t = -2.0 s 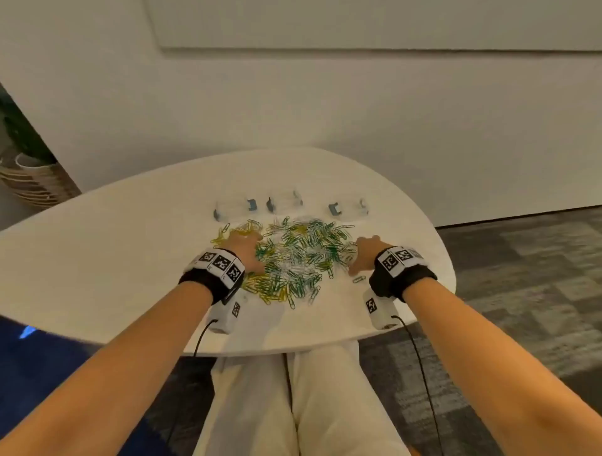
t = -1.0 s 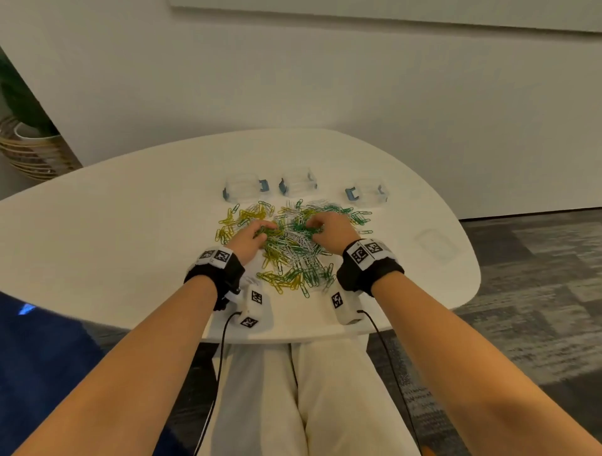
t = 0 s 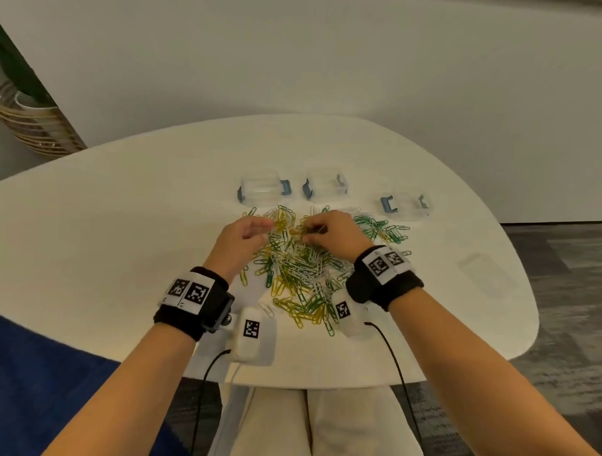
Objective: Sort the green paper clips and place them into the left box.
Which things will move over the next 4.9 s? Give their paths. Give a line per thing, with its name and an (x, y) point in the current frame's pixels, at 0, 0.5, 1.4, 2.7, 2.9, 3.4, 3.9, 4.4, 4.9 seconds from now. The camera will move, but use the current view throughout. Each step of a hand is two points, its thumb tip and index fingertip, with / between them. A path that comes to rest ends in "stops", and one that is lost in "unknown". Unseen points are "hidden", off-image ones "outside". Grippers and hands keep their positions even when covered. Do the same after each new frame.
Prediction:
bunch of green paper clips: hidden (301, 239) (260, 246) (276, 253) (288, 258) (266, 250) hidden hidden hidden
left hand: (267, 237)/(274, 223) (300, 233)/(310, 226) (269, 224)/(269, 232) (288, 237)/(298, 232) (303, 239)/(313, 239) (269, 232)/(282, 234) (276, 267)/(257, 271) (265, 255)/(263, 258) (274, 280)/(246, 291)
right hand: (304, 238)/(304, 228) (312, 231)/(309, 228) (328, 252)/(318, 237) (329, 236)/(322, 229) (329, 234)/(318, 227) (334, 238)/(329, 231) (285, 276)/(285, 257) (291, 255)/(283, 252) (289, 240)/(291, 239)

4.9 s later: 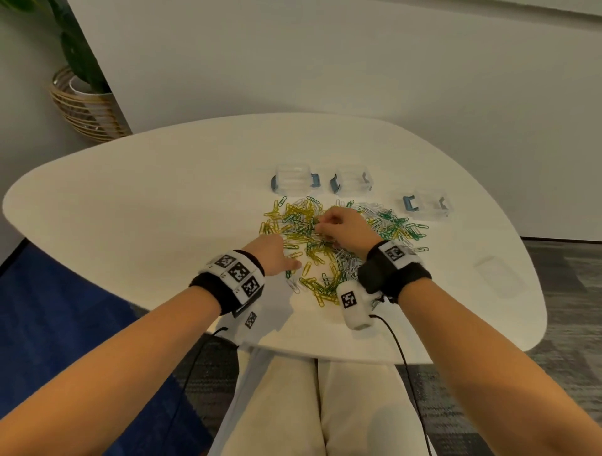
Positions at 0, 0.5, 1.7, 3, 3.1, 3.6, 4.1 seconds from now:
pile of green, yellow and white paper clips: (325, 244) (325, 244) (325, 244) (351, 250) (356, 253) (366, 257) (367, 258)
bunch of green paper clips: hidden hidden (294, 158) (292, 187) stops
left hand: (301, 262)/(275, 269) (293, 242)/(281, 254) (293, 139)/(306, 145) (327, 228)/(317, 210) (333, 228)/(330, 207) (322, 235)/(326, 230) (288, 274)/(266, 234)
right hand: (317, 226)/(319, 226) (314, 242)/(313, 238) (364, 185)/(353, 182) (355, 221)/(337, 213) (369, 226)/(363, 208) (383, 235)/(377, 230) (410, 294)/(421, 266)

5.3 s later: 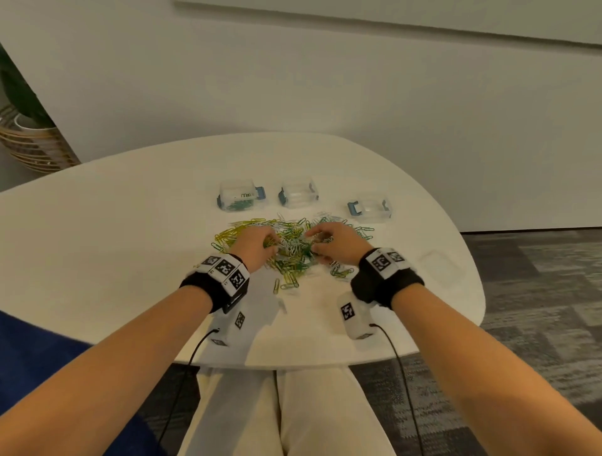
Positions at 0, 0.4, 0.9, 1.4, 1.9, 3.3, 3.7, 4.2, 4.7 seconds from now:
bunch of green paper clips: hidden hidden hidden hidden hidden hidden (270, 247) (284, 252) (290, 247)
left hand: (278, 248)/(277, 239) (304, 264)/(305, 243) (297, 235)/(302, 232) (293, 257)/(294, 252) (308, 233)/(315, 238) (293, 242)/(290, 252) (275, 236)/(286, 234) (282, 233)/(300, 239) (302, 262)/(294, 259)
right hand: (315, 247)/(308, 237) (321, 255)/(323, 236) (336, 231)/(327, 226) (315, 249)/(316, 242) (320, 237)/(317, 234) (328, 246)/(319, 240) (320, 239)/(316, 237) (299, 223)/(292, 219) (320, 256)/(316, 258)

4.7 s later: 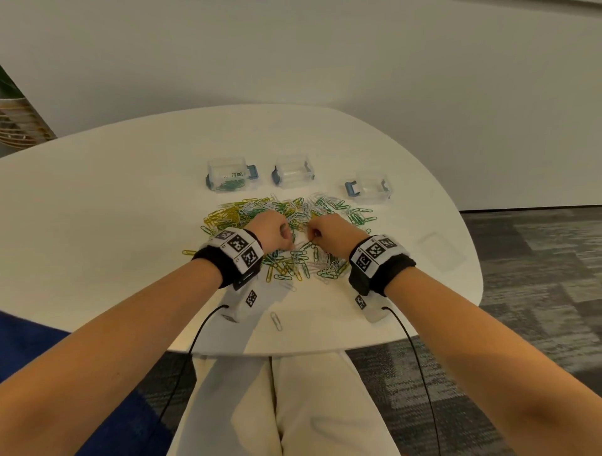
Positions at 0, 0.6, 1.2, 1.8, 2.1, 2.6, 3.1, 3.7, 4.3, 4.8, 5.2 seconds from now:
pile of green, yellow and white paper clips: (290, 233) (290, 233) (290, 233) (290, 233) (290, 233) (290, 233) (290, 233) (290, 233) (271, 231) (264, 238) (276, 236)
bunch of green paper clips: (284, 230) (282, 229) (279, 228) hidden hidden hidden hidden (237, 175) (228, 176) stops
left hand: (296, 246)/(288, 242) (298, 240)/(288, 236) (285, 218)/(287, 225) (304, 243)/(296, 239) (303, 252)/(299, 243) (302, 253)/(297, 248) (297, 213)/(296, 220) (231, 160)/(247, 160) (249, 214)/(253, 204) (226, 222)/(230, 218) (278, 237)/(272, 226)
right hand: (316, 239)/(311, 242) (305, 244)/(307, 241) (312, 222)/(322, 228) (332, 210)/(337, 218) (320, 232)/(316, 240) (316, 248)/(324, 257) (307, 214)/(317, 220) (281, 165)/(269, 164) (253, 240)/(246, 215) (318, 212)/(300, 209) (284, 232)/(281, 225)

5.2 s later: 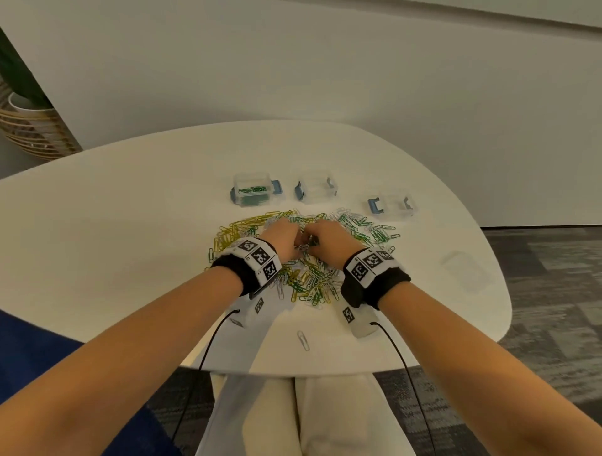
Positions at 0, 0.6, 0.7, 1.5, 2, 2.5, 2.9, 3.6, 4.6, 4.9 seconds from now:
bunch of green paper clips: hidden hidden (352, 237) (357, 239) (352, 240) (347, 241) hidden hidden hidden (364, 269)
left hand: (303, 253)/(296, 242) (285, 236)/(289, 234) (292, 237)/(296, 235) (313, 255)/(314, 250) (309, 259)/(307, 257) (317, 253)/(317, 256) (313, 268)/(313, 265) (309, 270)/(307, 278) (311, 299)/(307, 292) (301, 308)/(301, 297)
right hand: (309, 248)/(306, 241) (338, 231)/(325, 229) (342, 228)/(331, 228) (354, 230)/(355, 234) (329, 264)/(338, 266) (343, 232)/(349, 236) (332, 289)/(344, 292) (329, 265)/(329, 278) (327, 277)/(336, 277) (353, 258)/(363, 262)

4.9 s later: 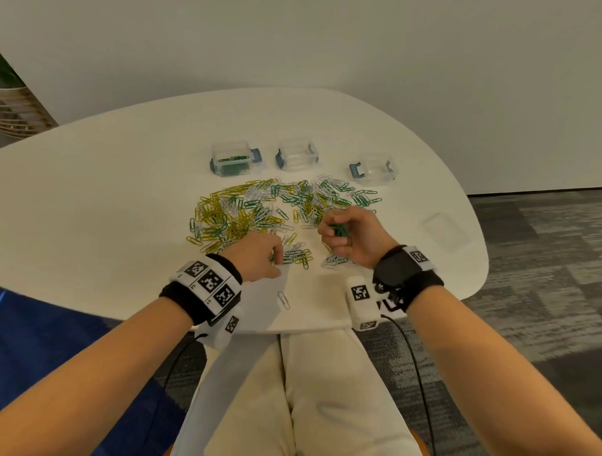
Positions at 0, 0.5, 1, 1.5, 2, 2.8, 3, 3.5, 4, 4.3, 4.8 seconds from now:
bunch of green paper clips: (340, 229) (337, 238) (335, 247) hidden hidden hidden hidden (328, 224) (323, 226) (321, 226) hidden
bunch of green paper clips: hidden hidden (264, 241) hidden hidden (266, 235) (268, 233) (265, 227) (270, 233) (274, 237) hidden
single white paper clip: (283, 300) (283, 300) (283, 300) (288, 300) (289, 269) stops
left hand: (281, 270)/(281, 261) (277, 252)/(276, 249) (267, 229)/(272, 230) (290, 295)/(281, 275) (292, 247)/(287, 239) (282, 243)/(272, 248) (279, 237)/(267, 246) (276, 231)/(271, 228) (286, 247)/(277, 252) (281, 226)/(284, 230) (287, 217)/(284, 230)
right hand: (328, 219)/(339, 222) (317, 238)/(323, 241) (326, 265)/(324, 258) (325, 254)/(334, 248) (302, 240)/(302, 238) (308, 229)/(310, 244) (297, 240)/(307, 244) (309, 225)/(311, 235) (308, 237)/(312, 238) (307, 227)/(311, 234) (296, 219)/(297, 216)

